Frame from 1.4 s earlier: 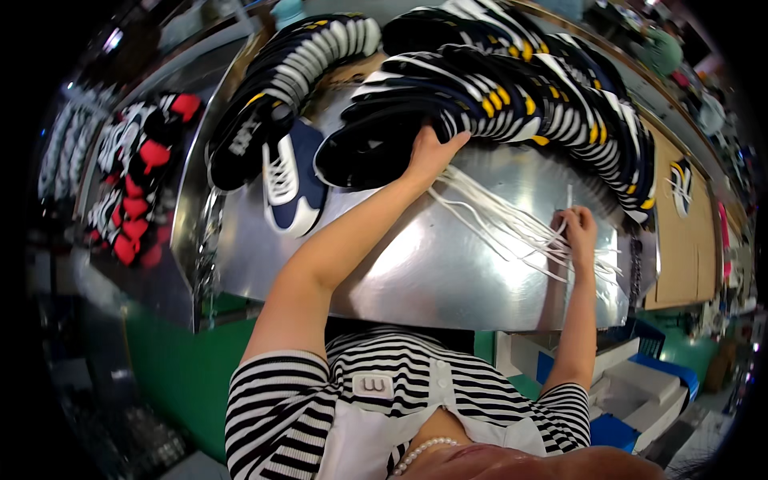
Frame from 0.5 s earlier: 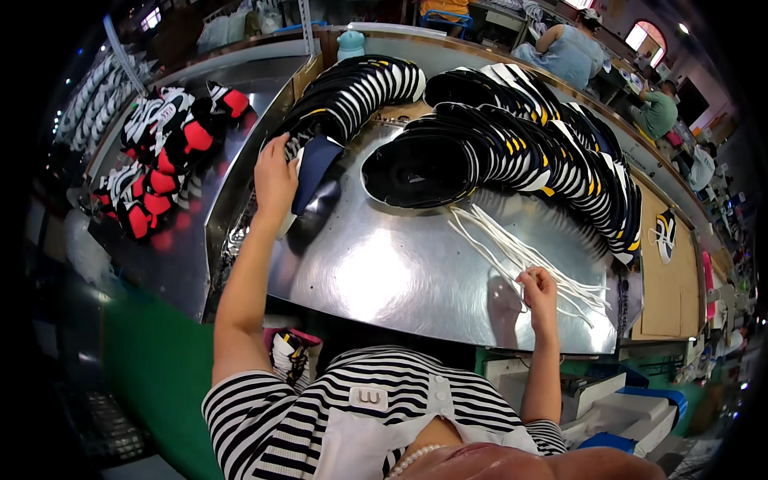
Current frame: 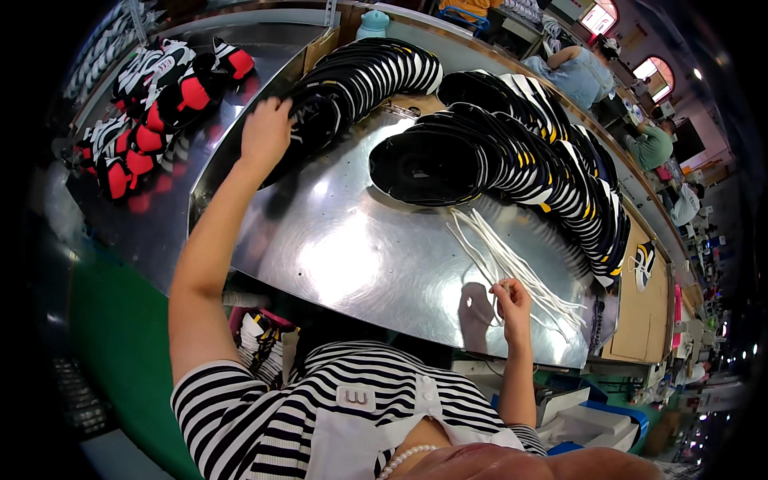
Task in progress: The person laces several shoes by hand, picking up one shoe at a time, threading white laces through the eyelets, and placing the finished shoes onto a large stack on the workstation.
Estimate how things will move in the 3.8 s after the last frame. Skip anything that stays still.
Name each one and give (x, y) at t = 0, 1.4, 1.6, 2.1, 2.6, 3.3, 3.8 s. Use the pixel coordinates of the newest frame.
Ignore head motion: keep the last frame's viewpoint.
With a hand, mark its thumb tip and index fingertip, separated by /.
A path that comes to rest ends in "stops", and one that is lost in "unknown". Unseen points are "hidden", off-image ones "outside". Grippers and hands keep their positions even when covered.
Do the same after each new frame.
navy and white shoe upper: (425, 167) (416, 179) (428, 254) (412, 274) (425, 274) (423, 281) (416, 296)
white shoelace: (496, 300) (483, 352) (484, 344) (433, 302) (447, 303) (442, 310) (442, 317)
small lacing awl: hidden (503, 329) (498, 331) (449, 296) (465, 294) (468, 308) hidden
left hand: (289, 127)/(289, 102) (363, 154)/(360, 137) (415, 287)/(438, 266) (420, 273)/(395, 263) (445, 269)/(444, 284) (443, 286)/(439, 292) (449, 302)/(456, 293)
right hand: (495, 286)/(497, 288) (496, 332)/(493, 330) (491, 327)/(485, 328) (437, 296)/(434, 295) (454, 289)/(448, 287) (458, 305)/(463, 300) (451, 302)/(459, 296)

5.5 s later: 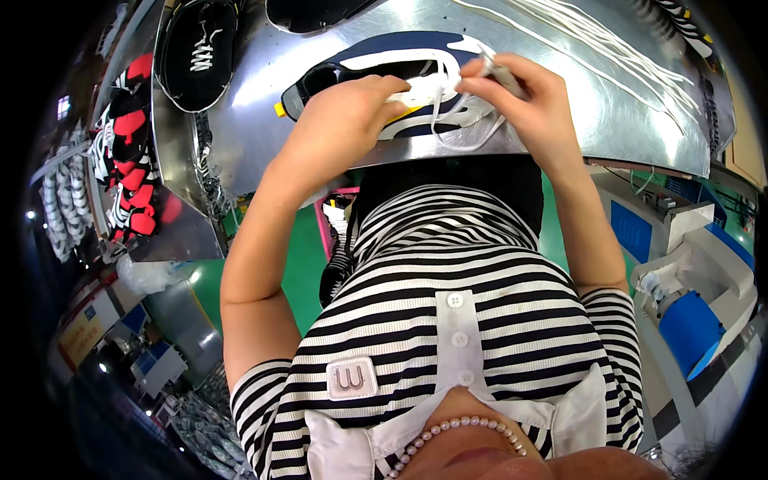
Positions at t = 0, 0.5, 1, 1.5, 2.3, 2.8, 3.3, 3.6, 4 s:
navy and white shoe upper: (398, 84) (403, 75) (396, 77) (406, 78) (399, 80) (391, 75) (401, 77) (430, 71) (432, 64)
white shoelace: (451, 130) (452, 105) (451, 106) (455, 107) (461, 120) (454, 127) (454, 129) (345, 72) (437, 84)
small lacing awl: (505, 77) (476, 51) (480, 55) (474, 106) (501, 76) (518, 57) (521, 58) (563, 67) (546, 65)
left hand: (409, 105)/(402, 91) (437, 89)/(428, 86) (443, 90)/(427, 87) (447, 88)/(427, 89) (415, 116)/(423, 96) (441, 96)/(438, 104) (420, 82)/(419, 77) (211, 94)/(209, 91) (401, 126)/(410, 123)
right hand: (471, 87)/(471, 78) (447, 57)/(442, 48) (467, 57)/(472, 50) (469, 112)/(476, 109) (490, 114)/(496, 108) (473, 61)/(499, 41) (479, 59)/(502, 48) (523, 57)/(540, 50) (520, 56)/(542, 52)

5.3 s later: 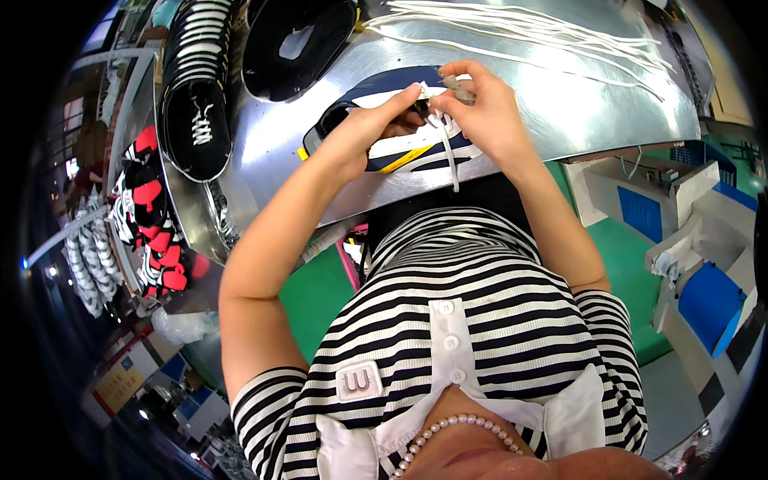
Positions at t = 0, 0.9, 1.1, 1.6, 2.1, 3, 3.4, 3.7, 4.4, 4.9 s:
navy and white shoe upper: (396, 122) (401, 120) (394, 119) (396, 122) (396, 125) (394, 130) (398, 132) (401, 127) (398, 125) (394, 140)
white shoelace: (442, 126) (443, 141) (449, 146) (437, 127) (438, 137) (433, 134) (431, 134) (435, 132) (424, 121) (425, 162)
small lacing awl: (458, 89) hidden hidden hidden hidden hidden hidden hidden hidden (436, 143)
left hand: (415, 87)/(423, 112) (420, 113)/(422, 117) (415, 116)/(423, 119) (400, 109)/(404, 128) (411, 126)/(418, 142) (390, 151)/(391, 149) (406, 165)/(400, 157) (417, 147)/(401, 134) (426, 161)/(413, 148) (424, 180)/(415, 174)
right hand: (433, 100)/(441, 76) (441, 111)/(447, 106) (433, 105)/(439, 99) (442, 102)/(448, 102) (435, 115)/(441, 110) (428, 79)/(434, 73) (441, 67)/(437, 59) (456, 145)/(454, 131) (429, 148)/(439, 138) (432, 153)/(424, 142)

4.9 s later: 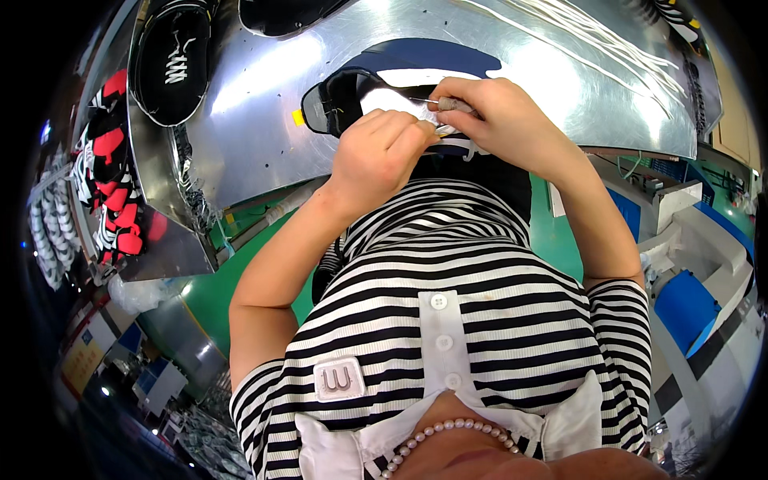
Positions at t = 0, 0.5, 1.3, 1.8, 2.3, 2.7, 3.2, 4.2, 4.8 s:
navy and white shoe upper: (406, 94) (403, 108) (412, 99) (417, 96) (427, 85) (421, 50) (417, 72) (419, 72) (420, 84)
white shoelace: (437, 122) (446, 117) (449, 117) (457, 111) (471, 96) (473, 103) (465, 76) (470, 71) (464, 98)
small lacing awl: (451, 104) (467, 72) (494, 86) (510, 96) (495, 151) (482, 192) (502, 78) (497, 118) (477, 103)
left hand: (432, 142)/(427, 133) (434, 139)/(393, 64) (419, 105)/(402, 75) (411, 92)/(402, 62) (455, 128)/(452, 98) (446, 95)/(446, 71) (452, 98)/(441, 79) (455, 102)/(439, 79) (449, 122)/(439, 108)
right hand: (445, 115)/(438, 102) (431, 79)/(430, 72) (452, 101)/(458, 88) (491, 95)/(498, 88) (496, 128)/(496, 133) (459, 191)/(458, 182) (467, 72)/(470, 63) (488, 119)/(493, 114) (476, 129)/(487, 114)

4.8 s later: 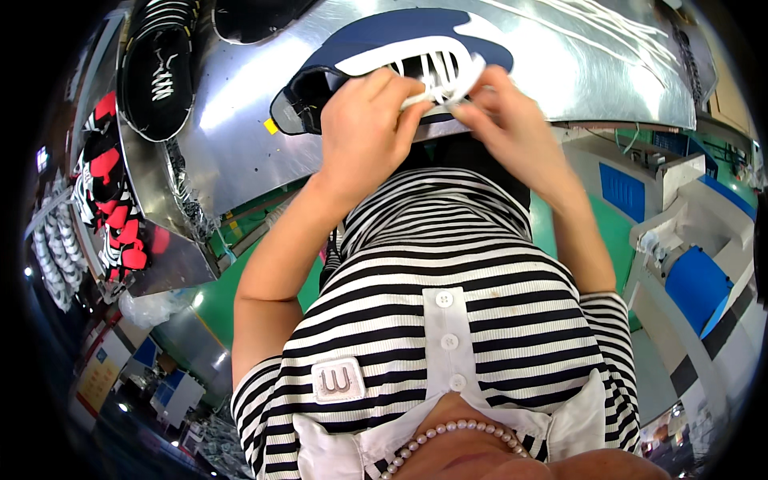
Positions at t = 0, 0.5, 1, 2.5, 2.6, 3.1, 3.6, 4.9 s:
navy and white shoe upper: (394, 70) (378, 79) (393, 78) (381, 90) (380, 88) (383, 84) stops
white shoelace: (442, 79) (423, 107) (452, 78) (426, 97) (426, 98) (433, 90) (432, 85) (416, 85)
small lacing awl: (455, 83) (433, 72) hidden hidden hidden hidden hidden (464, 60)
left hand: (428, 105)/(416, 92) (410, 113)/(409, 107) (421, 118)/(420, 101) (416, 91)/(393, 56) (411, 89)/(387, 52) (412, 82)/(386, 54) (410, 78)/(382, 51) (403, 90)/(378, 44)
right hand: (457, 110)/(468, 94) (425, 83)/(418, 69) unknown

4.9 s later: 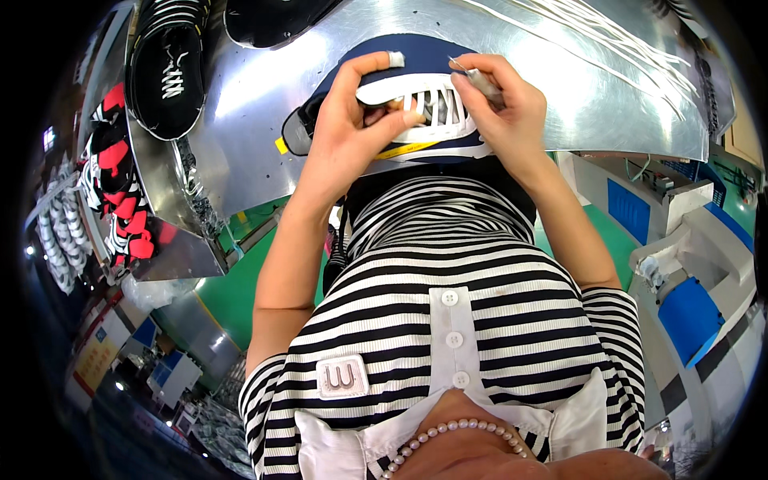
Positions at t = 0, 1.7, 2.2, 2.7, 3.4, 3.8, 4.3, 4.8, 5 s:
navy and white shoe upper: (396, 101) (384, 111) (388, 99) (388, 97) (393, 128) (308, 142) (166, 112) stops
white shoelace: (432, 108) (417, 94) (422, 89) (416, 88) (428, 123) (338, 112) (162, 117) stops
small lacing awl: (482, 84) (472, 111) (453, 126) (470, 103) (492, 74) (412, 60) outside (327, 31) (446, 35)
navy and white shoe upper: (276, 17) (276, 17) (276, 17) (276, 17) (276, 17) (276, 17) (276, 17) outside (203, 23)
white shoelace: hidden hidden hidden hidden hidden hidden outside (279, 42) (359, 94)
left hand: (419, 114)/(395, 62) (399, 126)/(391, 102) (416, 121)/(397, 102) (420, 134)/(418, 113) (379, 166)/(377, 140) (287, 187)/(293, 172) (195, 47)/(175, 54) (275, 22)/(256, 15) (207, 43)/(195, 34)
right hand: (456, 87)/(454, 68) (431, 112)/(432, 114) (442, 134)/(452, 119) (425, 121)/(440, 120) (465, 70)/(477, 53) (386, 69)/(383, 54) (424, 3)/outside (304, 50)/(303, 43) (410, 55)/(402, 40)

